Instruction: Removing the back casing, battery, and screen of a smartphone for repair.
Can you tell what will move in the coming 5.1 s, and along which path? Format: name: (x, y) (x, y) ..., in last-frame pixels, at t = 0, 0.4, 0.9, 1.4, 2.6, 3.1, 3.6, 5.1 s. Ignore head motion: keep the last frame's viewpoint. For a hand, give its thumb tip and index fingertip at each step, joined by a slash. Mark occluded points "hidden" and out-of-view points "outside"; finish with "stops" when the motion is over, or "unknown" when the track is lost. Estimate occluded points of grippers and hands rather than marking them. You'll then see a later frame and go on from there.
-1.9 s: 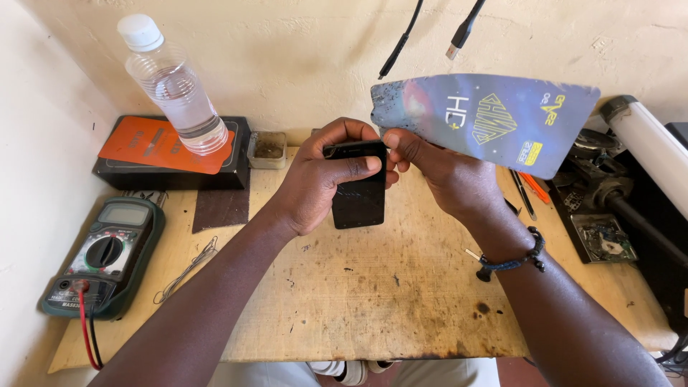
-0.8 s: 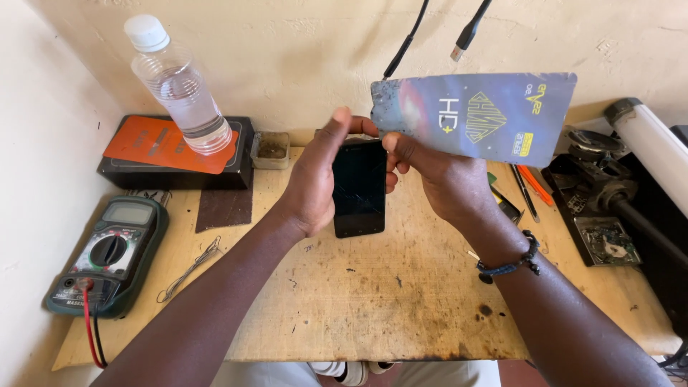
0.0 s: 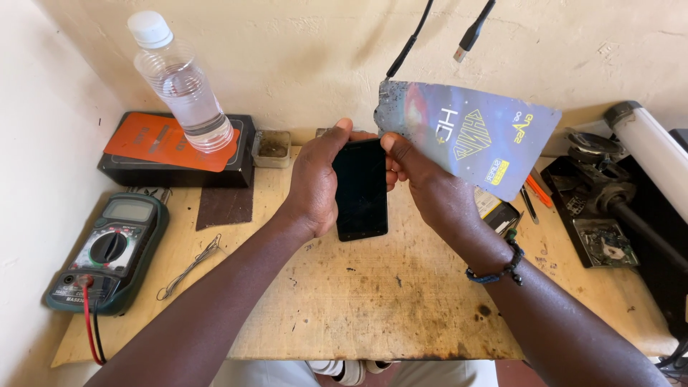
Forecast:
blue printed plastic card: (469, 133) (466, 113) (454, 112) (454, 113) (446, 136) (455, 123) (454, 126) (439, 147)
left hand: (349, 121)/(379, 139) (349, 124)/(375, 141) (344, 113)/(373, 131) (330, 106)/(383, 140) (326, 113)/(370, 140) (334, 115)/(375, 144) (333, 112)/(376, 140) (338, 120)/(354, 127)
right hand: (384, 143)/(387, 164) (382, 150)/(391, 160) (375, 141)/(384, 147) (378, 136)/(375, 152) (377, 141)/(375, 166) (376, 139)/(376, 159) (379, 135)/(377, 155) (384, 132)/(380, 166)

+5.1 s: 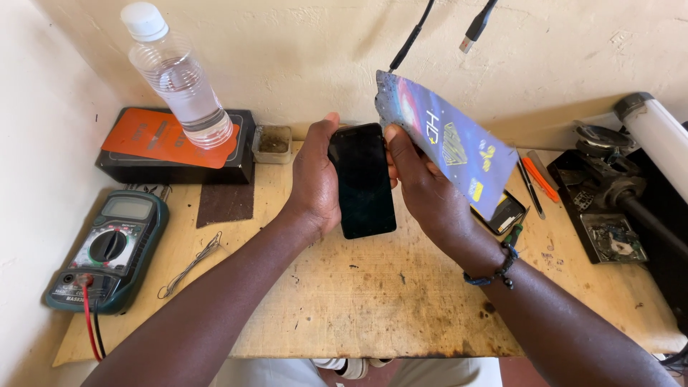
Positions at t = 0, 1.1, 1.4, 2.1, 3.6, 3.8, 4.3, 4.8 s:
blue printed plastic card: (448, 143) (457, 154) (455, 153) (451, 159) (427, 174) (427, 174) (437, 166) (427, 170)
left hand: (344, 115)/(360, 122) (343, 115)/(359, 120) (343, 116)/(356, 118) (343, 124)/(355, 128) (326, 134)/(342, 141) (325, 133)/(346, 139) (323, 109)/(350, 131) (321, 102)/(312, 160)
right hand: (392, 127)/(387, 162) (399, 127)/(393, 158) (391, 131)/(395, 154) (382, 146)/(394, 159) (377, 142)/(393, 147) (381, 143)/(390, 148) (354, 146)/(378, 149) (382, 160)/(385, 148)

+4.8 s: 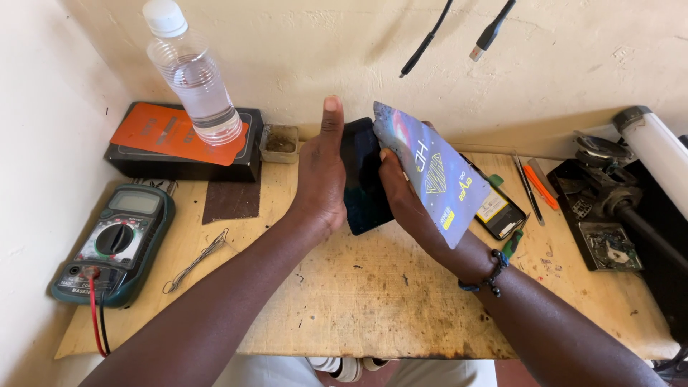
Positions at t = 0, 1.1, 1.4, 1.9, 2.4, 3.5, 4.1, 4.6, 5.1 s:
black smartphone: (364, 177) (360, 174) (367, 185) (365, 180) (370, 185) (368, 202) (367, 208) (361, 201) (357, 195)
blue printed plastic card: (432, 172) (424, 158) (425, 157) (449, 134) (451, 138) (427, 152) (460, 163) (481, 157) (460, 157)
clear plastic bottle with white cap: (195, 76) (195, 76) (195, 76) (195, 76) (195, 76) (195, 76) (186, 73) (300, 64) (487, 118)
left hand: (332, 102)/(321, 158) (342, 112)/(362, 119) (352, 124)/(367, 136) (344, 108)/(368, 122) (352, 120)/(370, 128) (368, 118)/(391, 159) (364, 130)/(391, 173) (366, 129)/(391, 152) (363, 111)/(391, 138)
right hand: (389, 161)/(392, 149) (364, 156)/(373, 159) (378, 153)/(381, 155) (382, 137)/(374, 143) (387, 146)/(380, 141) (410, 91)/(405, 96) (171, 98)/(203, 54) (290, 106)/(289, 17) (523, 128)/(458, 99)

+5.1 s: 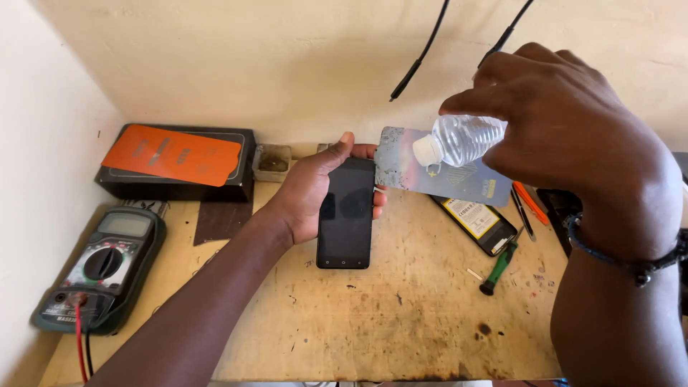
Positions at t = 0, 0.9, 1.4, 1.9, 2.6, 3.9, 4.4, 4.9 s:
black smartphone: (346, 213) (353, 224) (352, 225) (351, 224) (352, 224) (343, 200) (337, 190) (343, 197)
blue printed plastic card: (446, 174) (434, 188) (433, 190) (431, 187) (433, 183) (452, 137) (420, 127) (428, 172)
clear plastic bottle with white cap: (471, 138) (428, 154) (425, 155) (429, 153) (428, 139) (188, 103) stops
left hand: (351, 131)/(379, 156) (357, 138)/(384, 168) (356, 139)/(381, 167) (353, 138)/(379, 165) (353, 139)/(385, 165) (329, 120)/(357, 139) (323, 112)/(350, 127) (324, 117)/(357, 131)
right hand: (506, 147)/(443, 119) (464, 158)/(429, 146) (456, 160)/(433, 150) (468, 158)/(446, 151) (461, 156)/(423, 123) (301, 89)/(306, 85) (390, 153)/(380, 176) (368, 183)/(375, 197)

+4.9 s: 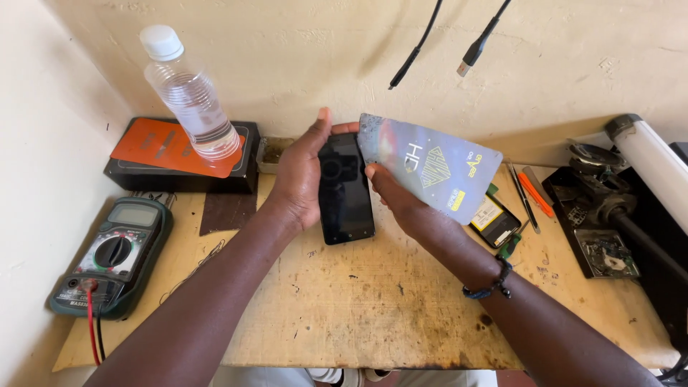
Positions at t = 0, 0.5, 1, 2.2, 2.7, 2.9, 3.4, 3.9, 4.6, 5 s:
black smartphone: (345, 189) (338, 176) (342, 180) (344, 191) (348, 201) (365, 188) stops
blue printed plastic card: (430, 164) (419, 177) (420, 172) (429, 158) (427, 152) (443, 135) (454, 122) (456, 134) (468, 128) (476, 120)
left hand: (326, 110)/(359, 124) (304, 96)/(350, 109) (321, 103)/(360, 120) (318, 95)/(385, 133) (340, 111)/(388, 138) (325, 104)/(391, 129) (356, 126)/(400, 139) (353, 118)/(403, 135) (364, 129)/(409, 153) (367, 132)/(408, 144)
right hand: (370, 176)/(377, 190) (363, 186)/(371, 201) (365, 179)/(373, 197) (368, 173)/(380, 174) (370, 180)/(382, 171) (390, 158)/(402, 151) (402, 148)/(414, 142) (404, 156)/(416, 148) (395, 150)/(410, 121) (403, 155)/(418, 129)

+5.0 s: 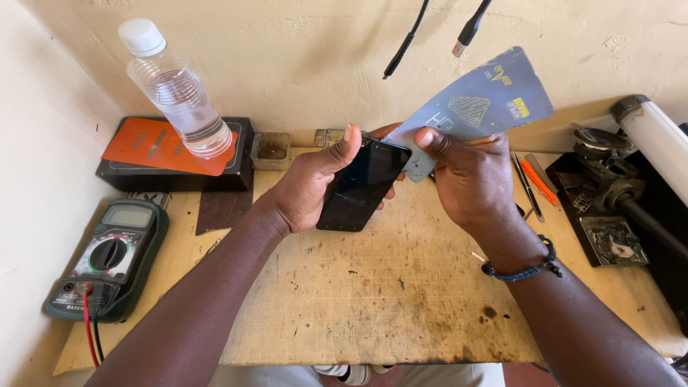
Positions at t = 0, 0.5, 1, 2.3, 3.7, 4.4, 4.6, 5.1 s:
black smartphone: (362, 184) (359, 185) (360, 189) (356, 190) (359, 189) (361, 193) (361, 194) (374, 163)
blue printed plastic card: (471, 108) (473, 122) (477, 112) (482, 135) (480, 138) (494, 147) (504, 161) (508, 100)
left hand: (358, 124)/(402, 135) (351, 127)/(403, 135) (358, 134)/(404, 141) (363, 147)/(407, 150) (360, 146)/(398, 157) (367, 164)/(401, 163) (365, 169)/(401, 166) (374, 180)/(389, 149)
right hand: (396, 147)/(410, 119) (406, 155)/(420, 130) (419, 146)/(427, 122) (407, 165)/(406, 154) (410, 165)/(406, 152) (416, 165)/(410, 166) (437, 171)/(410, 171) (423, 145)/(419, 141)

